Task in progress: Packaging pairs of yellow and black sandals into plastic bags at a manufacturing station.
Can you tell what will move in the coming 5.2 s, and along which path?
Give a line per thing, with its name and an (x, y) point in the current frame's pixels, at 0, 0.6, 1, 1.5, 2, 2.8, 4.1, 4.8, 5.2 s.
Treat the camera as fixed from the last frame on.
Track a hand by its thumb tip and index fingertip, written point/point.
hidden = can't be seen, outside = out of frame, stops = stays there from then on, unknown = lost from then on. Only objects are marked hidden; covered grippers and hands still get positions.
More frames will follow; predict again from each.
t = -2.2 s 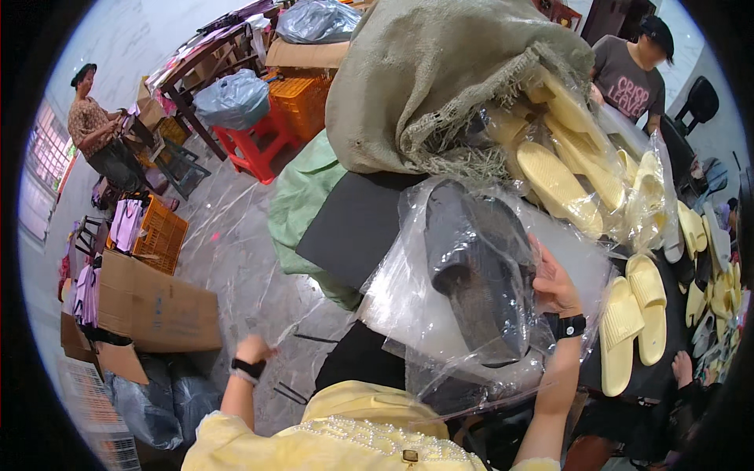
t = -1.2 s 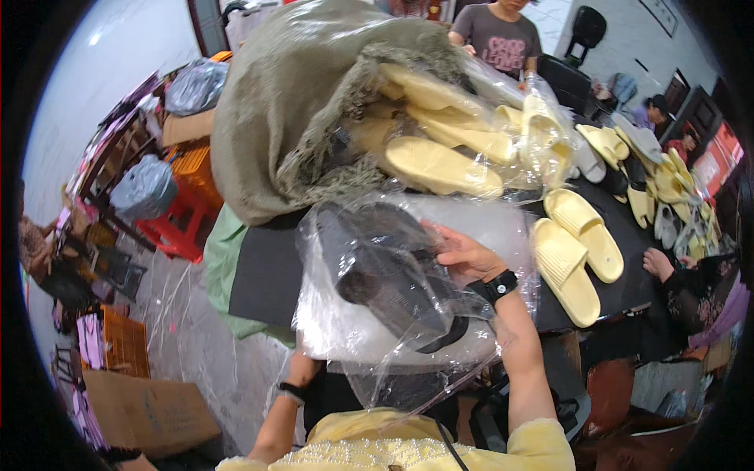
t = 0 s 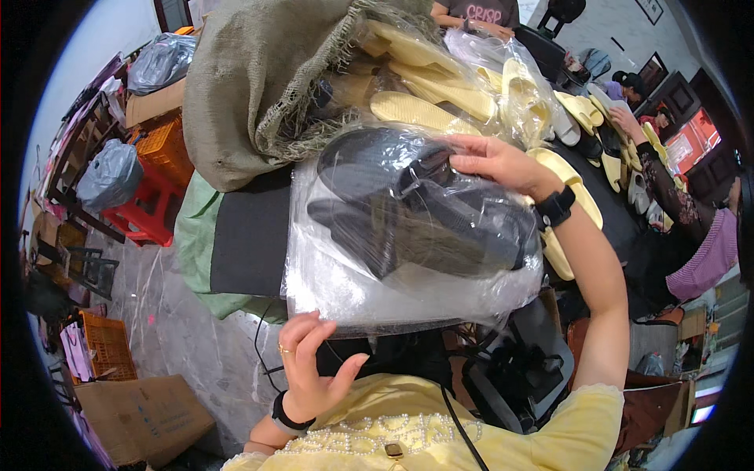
pair of black sandals: (412, 206) (409, 208) (410, 206) (411, 217) (412, 223) (412, 223) (413, 222) (415, 244) (494, 232)
clear plastic bag: (418, 224) (421, 238) (417, 230) (418, 238) (408, 233) (417, 239) (408, 238) stops
left hand: (359, 355)/(335, 328) (297, 254)/(290, 218) (299, 237)/(297, 228) (312, 290)/(310, 271) (340, 289)/(310, 247) (319, 287)/(306, 277) (368, 282)/(334, 237) (382, 293)/(346, 246) (396, 301)/(357, 247)
right hand: (454, 162)/(430, 145) (512, 226)/(511, 186) (515, 166)/(511, 157) (514, 162)/(516, 138) (500, 240)/(502, 245) (493, 280)/(480, 273) (439, 240)/(442, 211) (435, 241)/(425, 232) (515, 238)/(509, 230)

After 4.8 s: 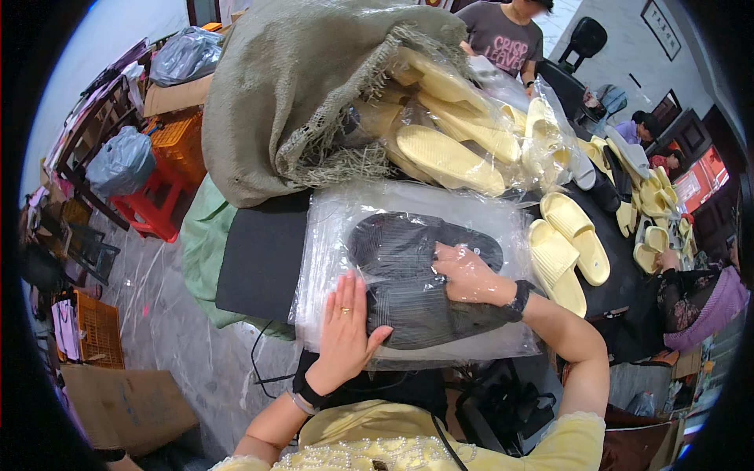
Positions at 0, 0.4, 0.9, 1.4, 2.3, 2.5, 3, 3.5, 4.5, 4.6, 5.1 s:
pair of black sandals: (424, 280) (503, 274) (594, 255) (451, 280) (411, 257) (423, 319) (540, 268) (556, 257) (568, 285) stops
pair of yellow sandals: (459, 144) (459, 144) (459, 144) (459, 144) (459, 144) (459, 144) (459, 144) (459, 144) (529, 142) (515, 162) (421, 255)
clear plastic bag: (459, 144) (459, 144) (459, 144) (459, 144) (459, 144) (459, 144) (459, 144) (459, 144) (529, 148) (515, 167) (428, 267)
left hand: (390, 330)/(358, 281) (402, 338)/(369, 282) (405, 334)/(367, 280) (369, 315)/(361, 283) (394, 326)/(371, 297) (386, 321)/(368, 285) unknown
right hand: (445, 282)/(437, 272) (523, 282)/(519, 274) (608, 276)/(612, 256) (466, 281)/(464, 269) (434, 249)/(431, 241) (440, 319)/(433, 307) (555, 264)/(555, 260) (564, 259)/(575, 241) (598, 139)/(604, 103) (603, 149)/(605, 106) (524, 202)/(524, 183)

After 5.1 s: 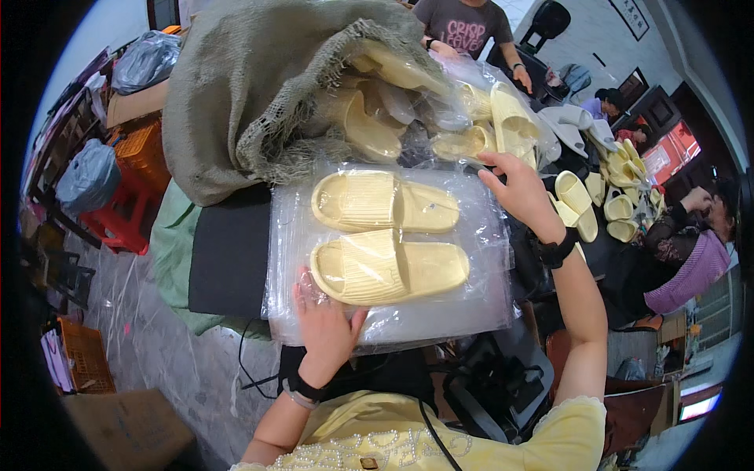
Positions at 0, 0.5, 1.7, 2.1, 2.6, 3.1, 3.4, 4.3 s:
left hand: (364, 308)/(339, 271) (304, 293)/(293, 274) (319, 304)/(285, 270) (325, 306)/(287, 270) (330, 310)/(290, 272) unknown
right hand: (486, 174)/(485, 156) (478, 170)/(489, 146) (498, 300)/(494, 294) (518, 255)/(512, 258) (467, 157)/(463, 166) (565, 86)/(562, 79) (543, 129)/(539, 119) (402, 267)/(385, 226)

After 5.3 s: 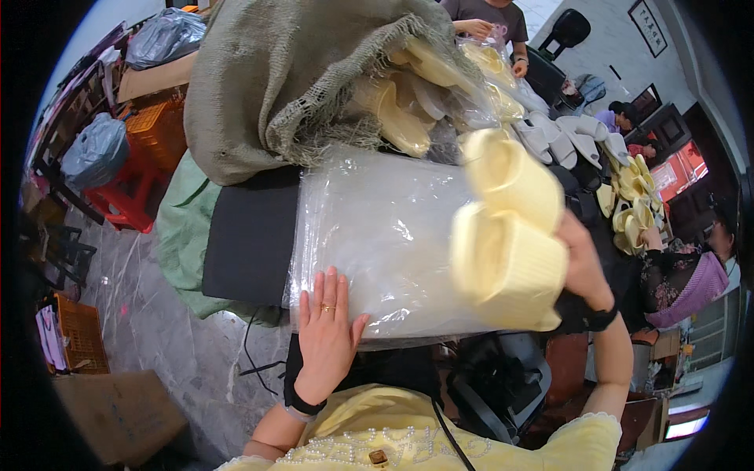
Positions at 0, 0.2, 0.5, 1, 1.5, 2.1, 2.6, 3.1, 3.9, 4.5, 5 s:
pair of yellow sandals: (509, 230) (371, 288) (401, 220) (402, 297) (491, 252) (542, 236) stops
gray-green woven sack: (289, 77) (289, 77) (289, 77) (289, 77) (289, 77) (289, 77) (289, 77) (289, 77) (313, 35) (316, 38) (329, 30)
right hand: (528, 255)/(523, 222) (402, 283)/(382, 280) (417, 218)/(402, 205) (426, 304)/(416, 292) (507, 258)/(510, 248) (507, 301)/(493, 269) (388, 201)/(367, 207) (387, 203)/(366, 208) (383, 203)/(362, 207) stops

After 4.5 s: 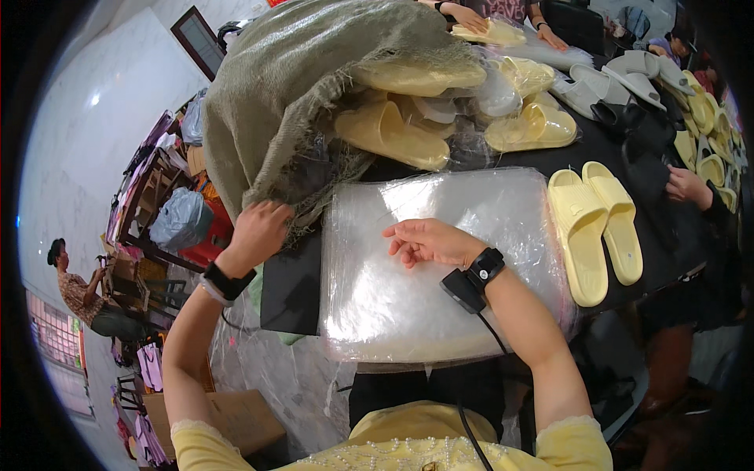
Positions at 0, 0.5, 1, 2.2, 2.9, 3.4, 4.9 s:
gray-green woven sack: (289, 100) (284, 95) (284, 95) (284, 95) (294, 86) (272, 110) (246, 116)
left hand: (284, 234)/(293, 217) (409, 180)/(405, 176) (363, 132)/(363, 133) (186, 127)/(185, 132) (300, 131)/(317, 85) (188, 65)/(192, 70) (279, 179)/(273, 175)
right hand: (400, 229)/(387, 238) (401, 230)/(387, 240) (399, 231)/(386, 239) (416, 224)/(404, 231) (398, 230)/(383, 239) (400, 233)/(387, 241) (406, 229)/(393, 237)

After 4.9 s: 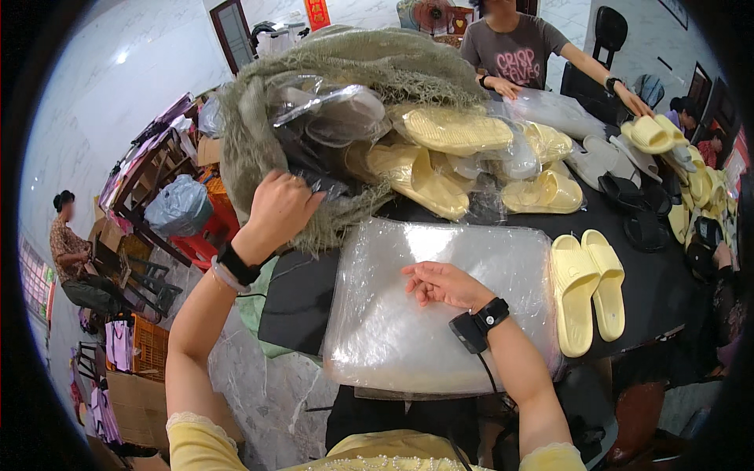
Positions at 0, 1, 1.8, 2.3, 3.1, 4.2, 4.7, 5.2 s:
pair of light gray sandals: (336, 118) (437, 172) (487, 291) (474, 277) (461, 297) (461, 314) (462, 314) (453, 309)
clear plastic bag: (330, 112) (401, 148) (485, 295) (473, 281) (461, 299) (468, 314) (461, 318) (457, 314)
gray-green woven sack: (295, 130) (307, 195) stops
left hand: (312, 199)/(307, 193) outside (586, 190)/(580, 166) (347, 298)/(342, 279) (354, 311)/(360, 309) (371, 348)/(358, 324) (395, 342)/(376, 305) (398, 343)/(375, 306)
right hand: (421, 268)/(405, 274) (439, 231)/(464, 218) (474, 342)/(468, 320) (485, 354)/(477, 333) (505, 347)/(500, 323) (604, 271)/(596, 267) (516, 316)/(520, 269) (458, 318)/(446, 298)

